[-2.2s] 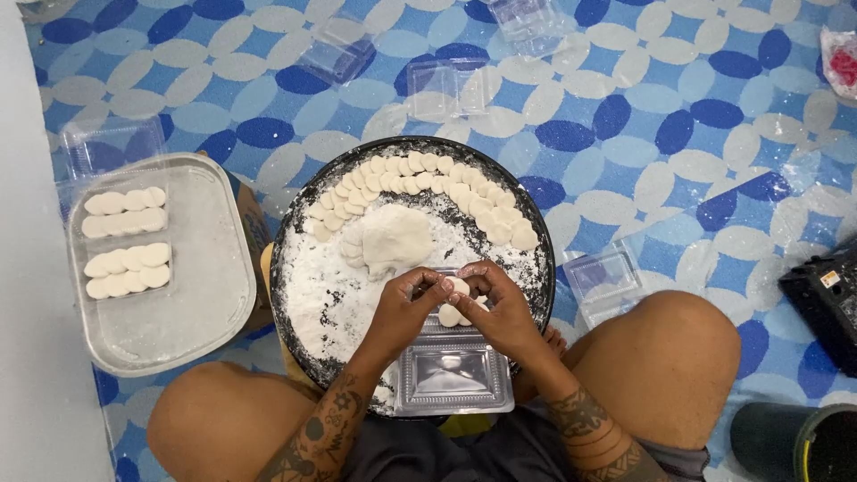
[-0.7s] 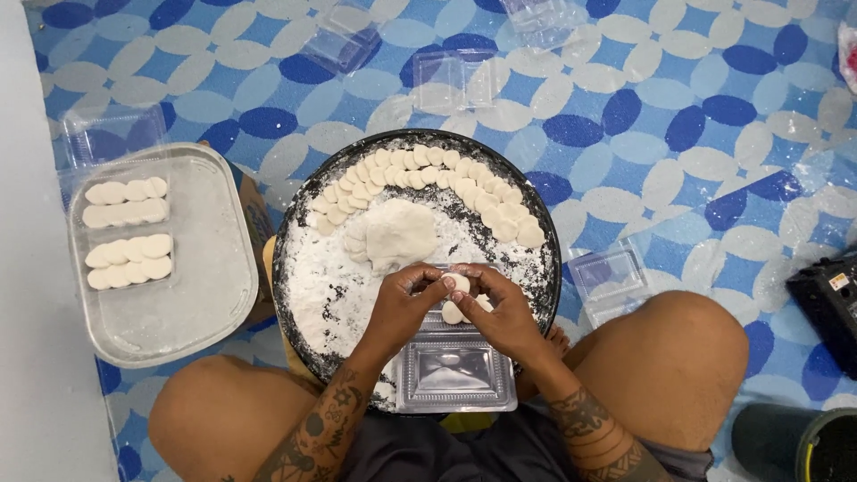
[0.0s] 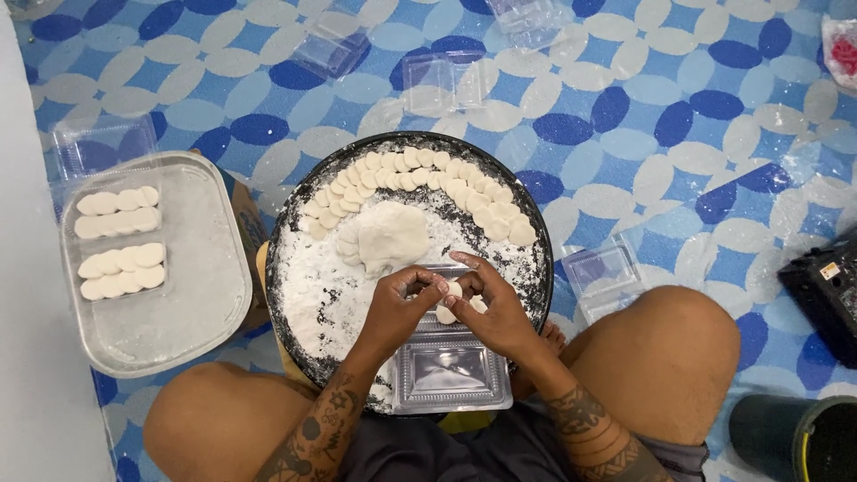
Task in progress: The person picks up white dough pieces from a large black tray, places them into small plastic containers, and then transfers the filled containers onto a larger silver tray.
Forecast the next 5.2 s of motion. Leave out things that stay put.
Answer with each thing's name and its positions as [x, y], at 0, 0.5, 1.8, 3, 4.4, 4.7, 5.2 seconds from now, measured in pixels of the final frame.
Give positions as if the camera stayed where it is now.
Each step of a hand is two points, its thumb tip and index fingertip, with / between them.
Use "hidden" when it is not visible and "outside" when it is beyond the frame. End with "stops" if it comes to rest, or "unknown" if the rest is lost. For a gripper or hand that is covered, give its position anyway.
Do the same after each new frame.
right hand: [452, 300]/[457, 253] [454, 289]/[449, 258] [456, 287]/[463, 258] [458, 287]/[459, 262] [459, 284]/[459, 258] [451, 289]/[450, 270] [454, 284]/[454, 271]

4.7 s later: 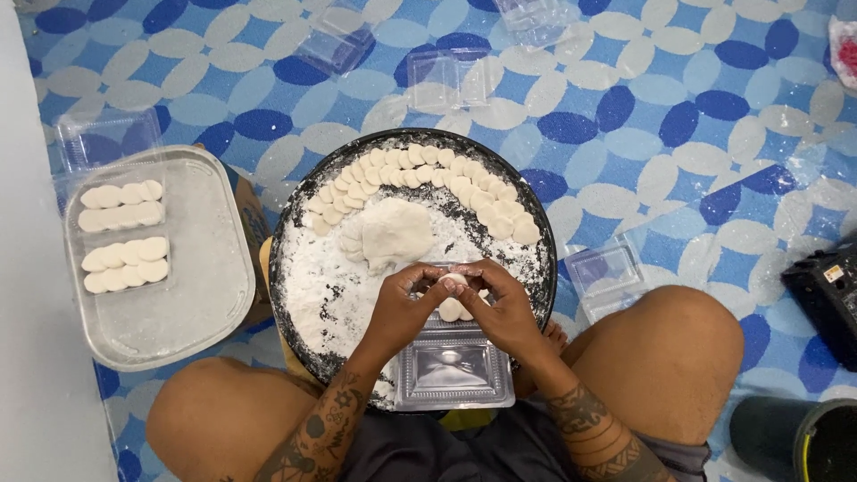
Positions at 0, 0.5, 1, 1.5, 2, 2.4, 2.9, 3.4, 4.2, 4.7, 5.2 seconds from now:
right hand: [455, 286]/[454, 267] [458, 281]/[458, 268] [463, 282]/[463, 258] [458, 287]/[459, 263] [459, 284]/[455, 263] [462, 284]/[464, 257] [457, 284]/[457, 261] [459, 284]/[459, 258] [456, 282]/[452, 271] [457, 289]/[454, 262] [463, 284]/[464, 250]

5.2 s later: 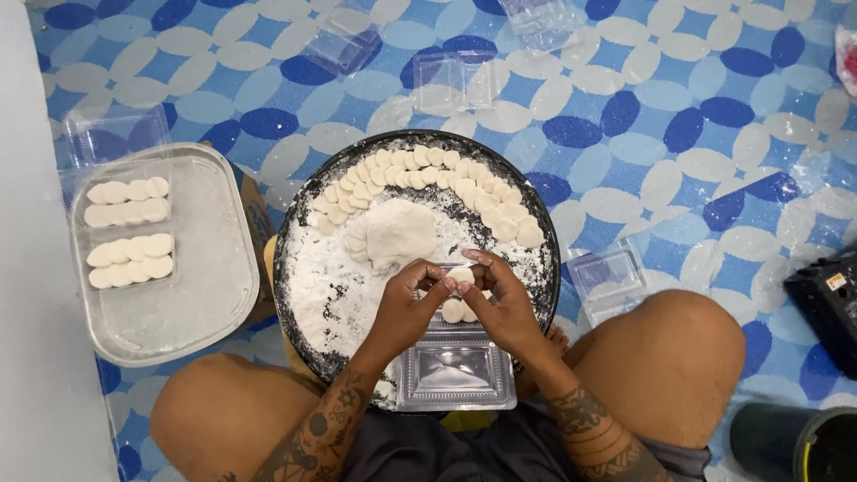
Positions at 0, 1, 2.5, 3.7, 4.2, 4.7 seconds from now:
left hand: [453, 281]/[452, 282] [466, 306]/[466, 268] [457, 295]/[455, 263] [461, 297]/[460, 266] [462, 301]/[462, 271] [447, 290]/[451, 252]

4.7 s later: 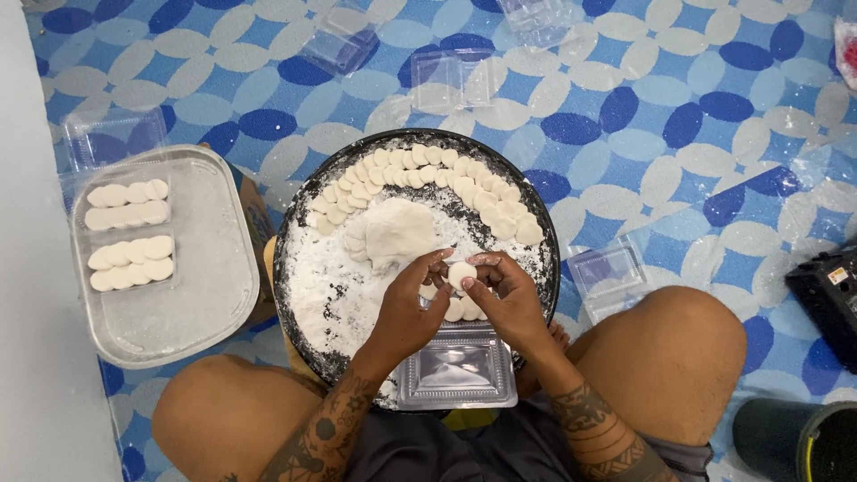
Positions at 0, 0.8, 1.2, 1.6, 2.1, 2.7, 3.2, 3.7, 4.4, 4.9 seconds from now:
left hand: [445, 289]/[449, 250] [450, 283]/[461, 264] [447, 280]/[446, 251] [454, 279]/[440, 249] [464, 300]/[454, 263] [452, 296]/[459, 266] [450, 295]/[460, 266] [451, 297]/[458, 271] [451, 280]/[453, 281] [451, 274]/[447, 275]
right hand: [464, 282]/[467, 256] [469, 281]/[478, 245] [467, 278]/[462, 260] [466, 282]/[463, 262] [469, 277]/[471, 256] [462, 280]/[465, 270] [463, 278]/[460, 271] [462, 283]/[462, 264] [456, 295]/[457, 268] [456, 295]/[456, 273]

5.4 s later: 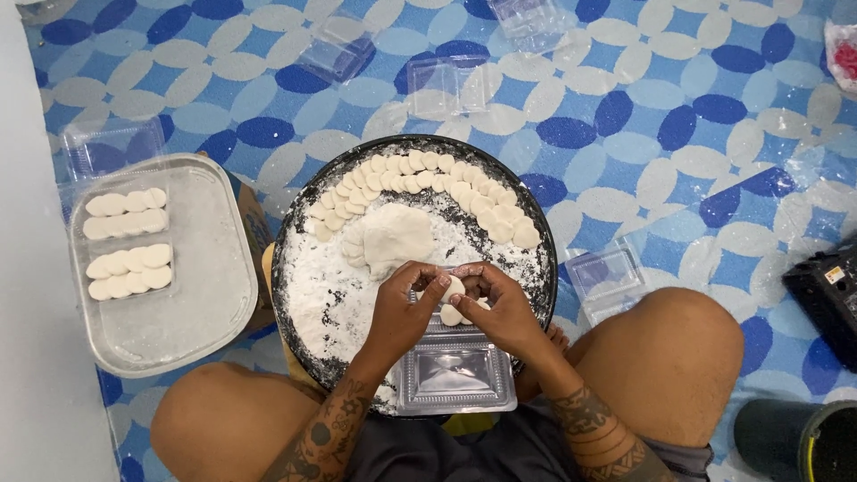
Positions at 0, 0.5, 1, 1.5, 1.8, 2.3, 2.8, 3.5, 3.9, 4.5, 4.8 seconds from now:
white dough disc: [453, 287] [457, 280] [458, 281] [458, 282] [459, 285] [454, 280] [451, 284] [434, 315] stops
left hand: [446, 276]/[446, 279] [456, 289]/[447, 263] [458, 288]/[453, 275] [455, 283]/[451, 282] [453, 285]/[454, 286] [445, 285]/[442, 261] [445, 283]/[450, 269] [426, 319]/[423, 313] [421, 313]/[424, 306] [406, 297]/[396, 270] [402, 292]/[396, 268]
right hand: [455, 301]/[454, 275] [460, 289]/[460, 266] [459, 281]/[458, 273] [458, 286]/[459, 271] [465, 285]/[463, 269] [471, 274]/[464, 267] [458, 279]/[452, 276] [439, 319]/[436, 310] [469, 292]/[472, 281] [496, 281]/[498, 266] [499, 277]/[500, 266]

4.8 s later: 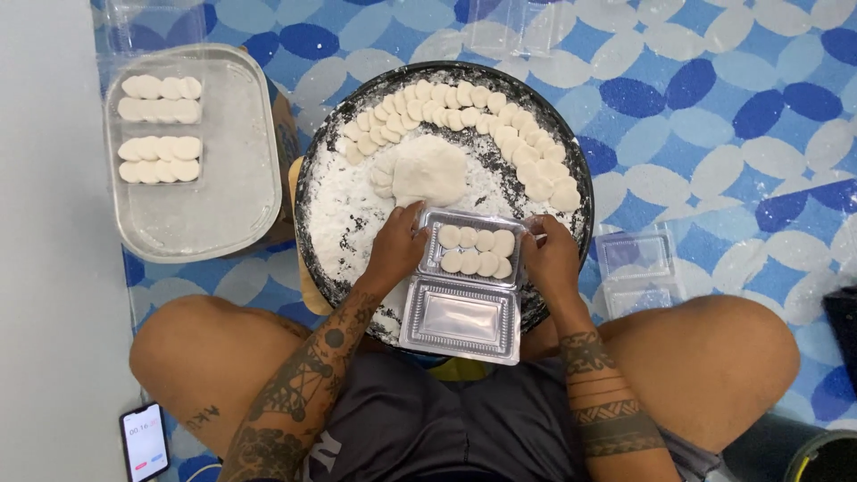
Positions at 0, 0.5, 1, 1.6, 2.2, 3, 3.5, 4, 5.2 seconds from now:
clear plastic clamshell container: [465, 284] [465, 284] [465, 284] [465, 284] [464, 284] [460, 283] [450, 293] stops
left hand: [425, 231]/[423, 206] [424, 221]/[422, 209] [427, 223]/[425, 206] [429, 223]/[427, 206] [421, 217]/[419, 214] [419, 220]/[417, 212] [435, 210]/[436, 204] stops
right hand: [528, 234]/[531, 224] [518, 233]/[525, 224] [517, 233]/[524, 222] [518, 232]/[524, 219] [521, 229]/[527, 226] [532, 221]/[513, 220] [524, 240]/[508, 241] [525, 251]/[510, 249] [529, 247]/[510, 247]

